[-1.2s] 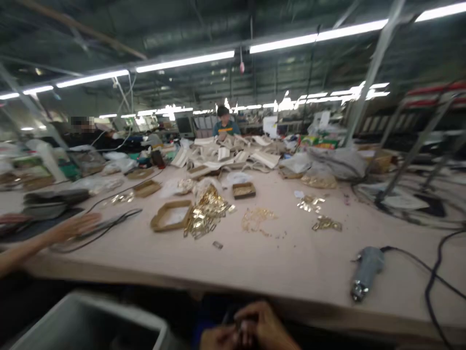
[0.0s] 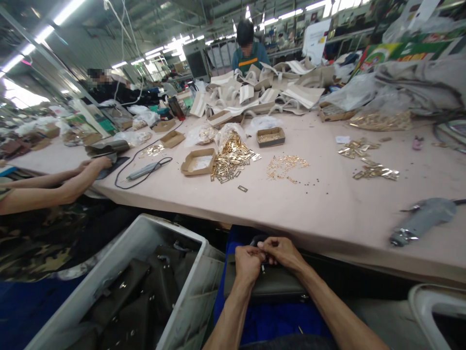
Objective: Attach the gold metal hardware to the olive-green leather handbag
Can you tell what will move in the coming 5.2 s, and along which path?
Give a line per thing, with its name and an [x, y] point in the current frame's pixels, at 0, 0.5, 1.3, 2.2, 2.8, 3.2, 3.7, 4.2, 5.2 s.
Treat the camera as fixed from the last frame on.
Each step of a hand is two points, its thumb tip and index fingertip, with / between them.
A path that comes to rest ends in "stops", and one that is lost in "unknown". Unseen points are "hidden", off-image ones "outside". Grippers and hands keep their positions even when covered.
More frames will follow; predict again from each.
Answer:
olive-green leather handbag: [265, 278] [265, 280] [269, 280] [266, 291] [275, 317] [274, 317] [274, 319] [274, 319] [275, 315]
left hand: [262, 256]/[265, 255] [265, 254]/[267, 254] [261, 256]/[268, 251] [260, 272]/[257, 265] [258, 276]/[262, 274] [259, 271]/[262, 273] [264, 278]/[265, 275] [260, 269]/[263, 269] [259, 266]/[260, 266]
right hand: [261, 247]/[263, 252] [266, 249]/[263, 247] [270, 251]/[259, 248] [264, 250]/[263, 253] [263, 264]/[260, 265] [260, 265]/[258, 269] [261, 279]/[260, 276] [262, 269]/[260, 269] [265, 258]/[256, 260]

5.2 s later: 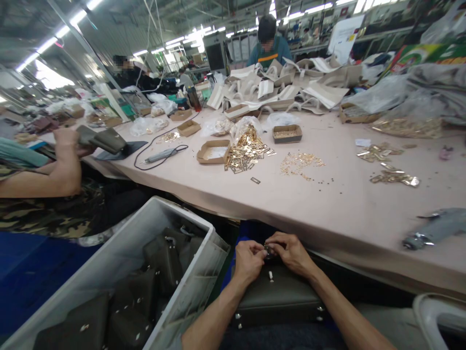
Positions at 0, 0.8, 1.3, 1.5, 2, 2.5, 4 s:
left hand: [265, 252]/[266, 252] [266, 251]/[268, 252] [267, 247]/[268, 248] [268, 246]/[268, 248] [275, 245]/[270, 254] [276, 254]/[271, 254] [273, 260]/[274, 263]

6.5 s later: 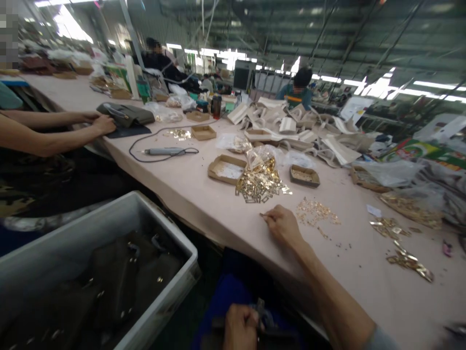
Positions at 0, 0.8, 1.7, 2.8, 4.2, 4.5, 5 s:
gold rectangular slotted plate: [263, 215] [263, 228] [263, 228] [263, 228] [261, 227] [259, 227] [266, 286]
right hand: [268, 216]/[265, 219] [279, 246]/[276, 240] outside [275, 339]/outside [276, 245]/[272, 242] [268, 234]/[265, 231] [274, 297]/[268, 284]

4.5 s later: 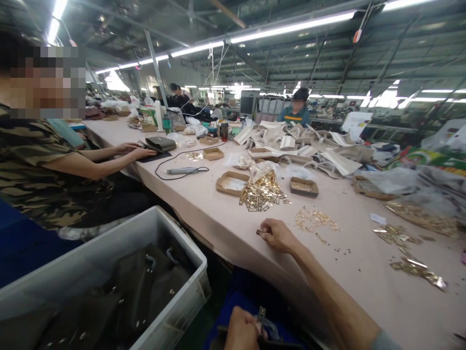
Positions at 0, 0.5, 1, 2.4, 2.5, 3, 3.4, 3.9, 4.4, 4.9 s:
olive-green leather handbag: [269, 345] outside outside outside outside outside outside outside outside outside
gold rectangular slotted plate: [260, 232] [266, 285] [266, 321] [265, 325] [265, 323] [266, 323] [267, 324] [268, 323] [270, 325] [270, 326]
left hand: [262, 325]/[258, 328] [261, 321]/[265, 331] [269, 322]/[273, 333] [269, 322]/[272, 337] [270, 322]/[271, 337] [273, 325]/[271, 340] [274, 326]/[273, 340] [271, 335]/[277, 337] [269, 333]/[275, 341] [270, 331]/[278, 337]
right hand: [265, 235]/[262, 233] [267, 285]/[263, 276] [267, 305]/[266, 314] [268, 309]/[268, 317] [267, 311]/[266, 310] [273, 320]/[265, 319] [274, 322]/[267, 321] [276, 322]/[271, 321] [276, 325]/[270, 319] [277, 328]/[271, 320]

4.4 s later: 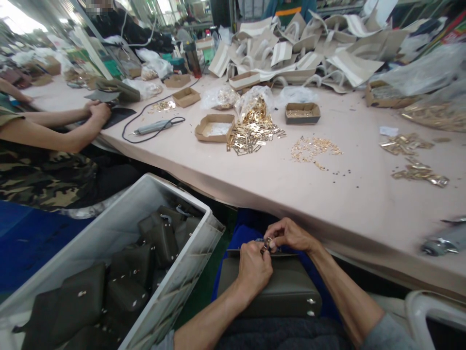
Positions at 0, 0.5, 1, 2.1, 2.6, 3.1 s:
left hand: [265, 252]/[271, 256] [267, 250]/[274, 252] [265, 251]/[267, 250] [265, 253]/[267, 251] [266, 250]/[266, 248] [266, 249]/[265, 247]

